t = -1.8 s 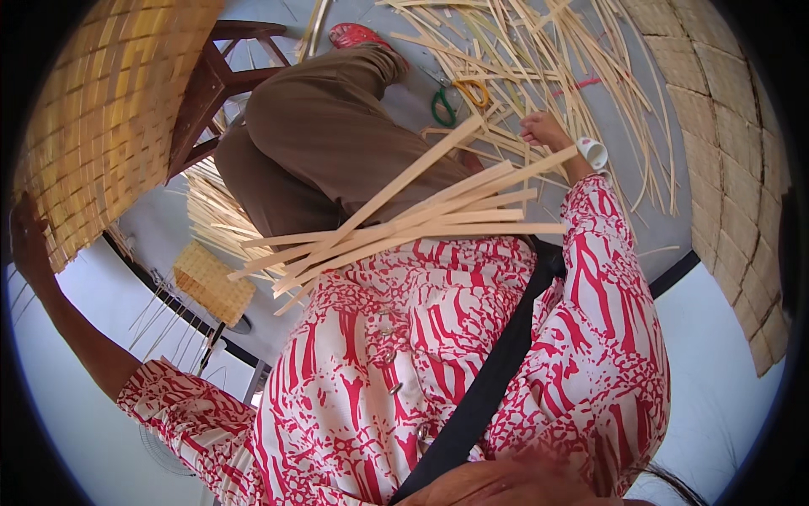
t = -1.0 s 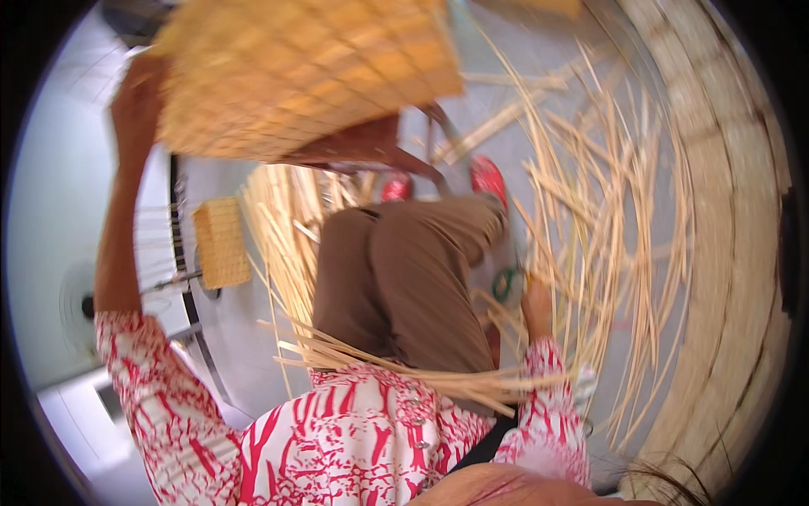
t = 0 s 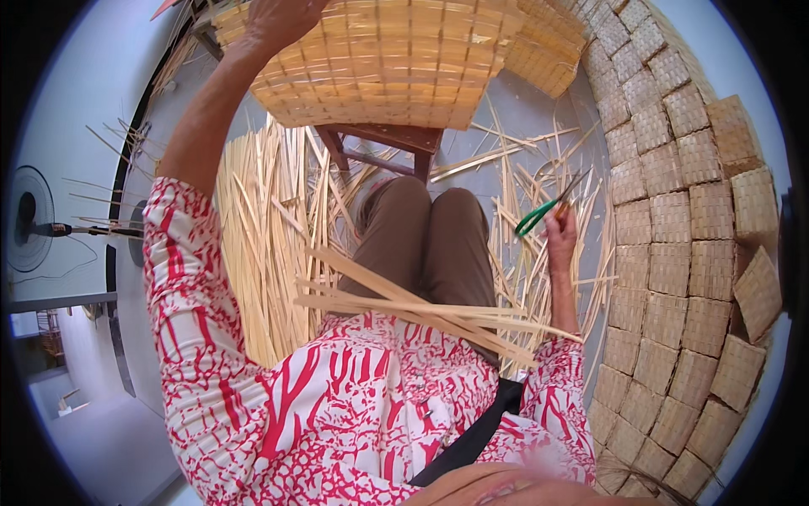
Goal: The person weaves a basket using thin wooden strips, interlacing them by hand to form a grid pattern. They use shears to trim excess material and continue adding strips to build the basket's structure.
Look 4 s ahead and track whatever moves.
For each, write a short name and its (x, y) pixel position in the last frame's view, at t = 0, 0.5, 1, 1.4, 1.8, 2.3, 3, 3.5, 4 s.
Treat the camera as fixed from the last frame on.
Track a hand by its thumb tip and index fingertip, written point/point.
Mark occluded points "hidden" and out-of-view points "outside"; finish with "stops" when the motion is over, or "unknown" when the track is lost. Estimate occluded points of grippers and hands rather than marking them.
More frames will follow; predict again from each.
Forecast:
large half-woven basket with upright stakes: (373, 61) (381, 47) (387, 60) (386, 63) (383, 75) (389, 75) (385, 68) (388, 60) (389, 58)
shears with green and yellow handles: (555, 205) (517, 164) (490, 150) (480, 127) (490, 134) (492, 136) (499, 119) (515, 125) (509, 99)
left hand: outside outside outside outside outside outside outside outside (341, 3)/outside
right hand: (553, 216)/(553, 207) (504, 193)/(504, 163) (475, 159)/(490, 148) (465, 130)/(484, 124) (475, 132)/(485, 140) (476, 136)/(488, 145) (482, 117)/(494, 128) (497, 121)/(506, 133) (491, 96)/(505, 104)

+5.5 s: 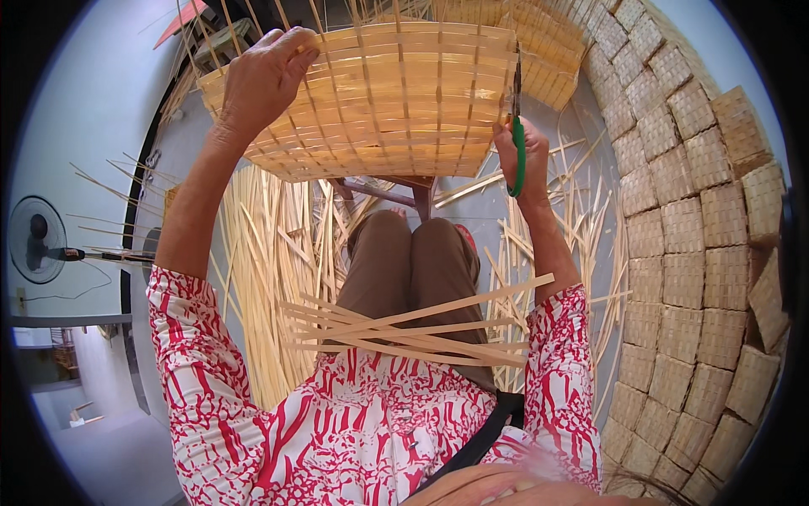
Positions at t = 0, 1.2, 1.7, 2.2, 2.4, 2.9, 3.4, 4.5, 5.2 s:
large half-woven basket with upright stakes: (377, 101) (378, 102) (368, 103) (348, 92) (360, 85) (344, 99) (357, 114) (324, 114) (312, 121)
shears with green and yellow handles: (516, 123) (527, 111) (538, 171) (517, 312) (524, 317) (495, 340) (495, 340) hidden hidden
left hand: (315, 50)/(309, 39) (313, 55)/(310, 43) (316, 57)/(316, 29) (306, 171)/(308, 153) (312, 172)/(314, 155) (419, 103)/(424, 95) (497, 33)/(500, 31) (408, 77)/(406, 72) (395, 71)/(387, 70)
right hand: (498, 124)/(498, 137) (499, 112)/(514, 130) (528, 184)/(541, 189) (513, 329)/(523, 325) (533, 315)/(541, 311) (514, 49)/(511, 41) (494, 42)/(482, 44) (491, 40)/(479, 41) (428, 59)/(420, 53)

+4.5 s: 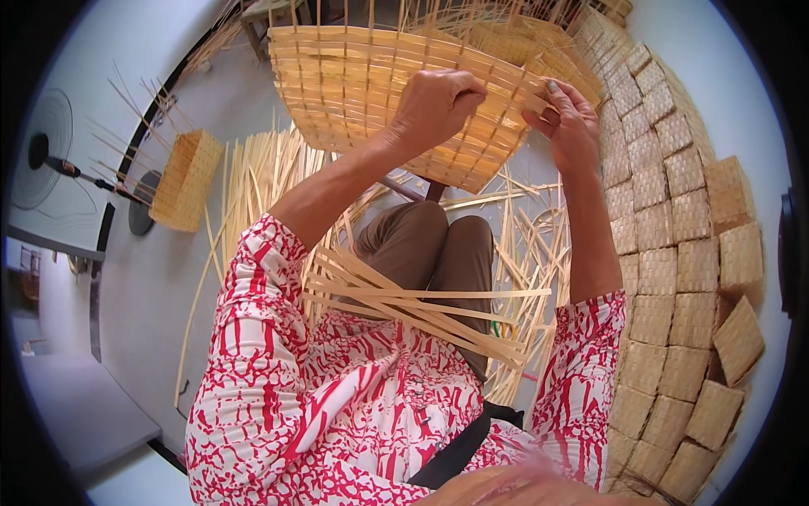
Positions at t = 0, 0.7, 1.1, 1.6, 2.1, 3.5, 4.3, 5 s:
large half-woven basket with upright stakes: (398, 101) (390, 103) (385, 106) (382, 110) (384, 107) (402, 123) (431, 128) (433, 113)
left hand: (484, 94)/(482, 89) (476, 85)/(469, 82) (506, 77)/(504, 69) (481, 99)/(479, 92) (483, 90)/(478, 82) (500, 76)/(498, 78) (518, 74)/(517, 82) (510, 52)/(503, 55)
right hand: (553, 84)/(541, 81) (509, 85)/(504, 78) (517, 90)/(514, 81) (512, 95)/(510, 89) (519, 90)/(526, 87) (528, 75)/(518, 58) (549, 85)/(542, 77) (558, 121)/(551, 114)

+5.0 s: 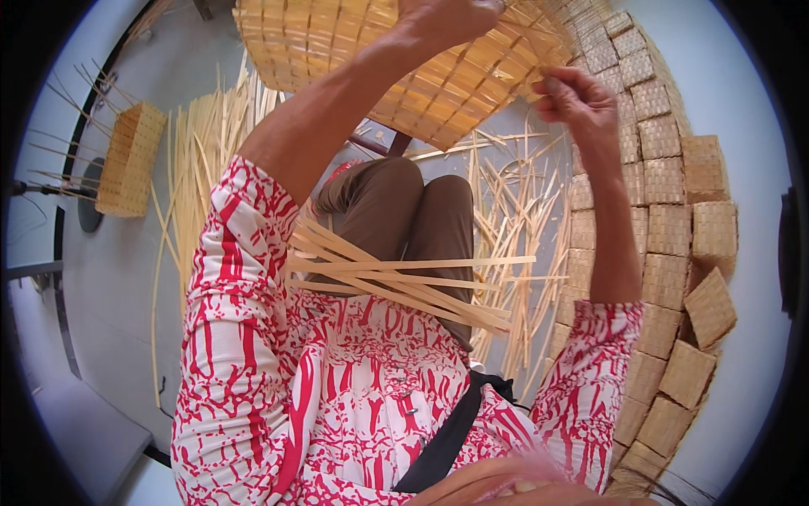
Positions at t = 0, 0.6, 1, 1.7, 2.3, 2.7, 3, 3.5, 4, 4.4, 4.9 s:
large half-woven basket with upright stakes: (398, 61) (370, 42) (369, 38) (365, 15) (357, 22) (350, 18) (362, 25) (371, 34) (370, 32) (407, 39) (399, 43)
left hand: outside (523, 68)/(538, 65) (526, 77)/(535, 72) (528, 33)/(537, 32) (510, 32)/(514, 23) (517, 27)/(510, 14) (504, 24)/(506, 15) (496, 8)/outside (514, 19)/outside (427, 17)/(437, 10) outside
right hand: (546, 73)/(539, 66) (541, 78)/(533, 77) (552, 94)/(547, 83) (556, 90)/(547, 74) (530, 41)/(522, 31) (522, 39)/(509, 24) (518, 42)/(510, 23) (514, 43)/(506, 23) (543, 48)/(529, 38) (574, 75)/(582, 59) outside

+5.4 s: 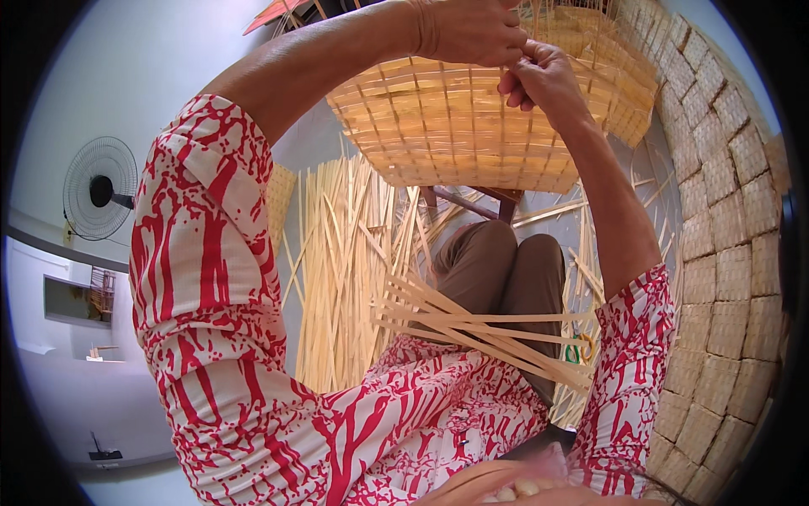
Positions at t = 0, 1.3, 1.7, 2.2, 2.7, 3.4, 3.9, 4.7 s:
large half-woven basket with upright stakes: (474, 120) (470, 118) (464, 112) (462, 114) (459, 105) (450, 117) (452, 117) (452, 124)
left hand: (501, 59)/(492, 51) (474, 112)/(480, 120) (435, 81)/(433, 80) (448, 76)/(444, 74) (454, 87)/(452, 72) (445, 55)/(447, 52) (452, 111)/(449, 112) (433, 61)/(433, 55)
right hand: (509, 54)/(498, 59) (518, 48)/(514, 52) (499, 48)/(487, 33) (470, 66)/(468, 65) (476, 66)/(471, 65) (467, 56)/(474, 55) (469, 60)/(473, 57) (460, 64)/(462, 62)

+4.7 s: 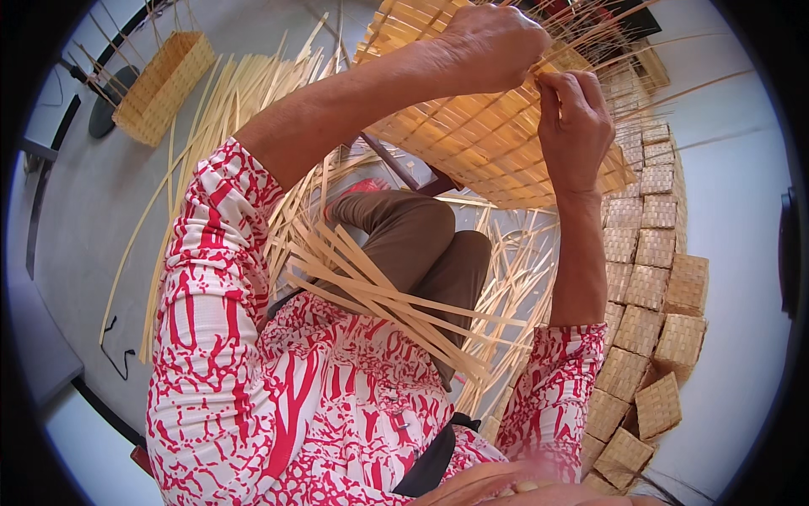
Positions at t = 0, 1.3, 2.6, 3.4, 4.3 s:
large half-woven basket with upright stakes: (487, 116) (503, 119) (500, 115) (501, 121) (505, 111)
left hand: (515, 55)/(516, 48) (550, 72)/(547, 69) (547, 108)/(566, 105) (557, 128)/(560, 122) (571, 117)/(575, 114)
right hand: (542, 82)/(547, 83) (578, 77)/(569, 62) (567, 139)/(563, 132) (564, 151)/(567, 138) (530, 170)/(535, 147)

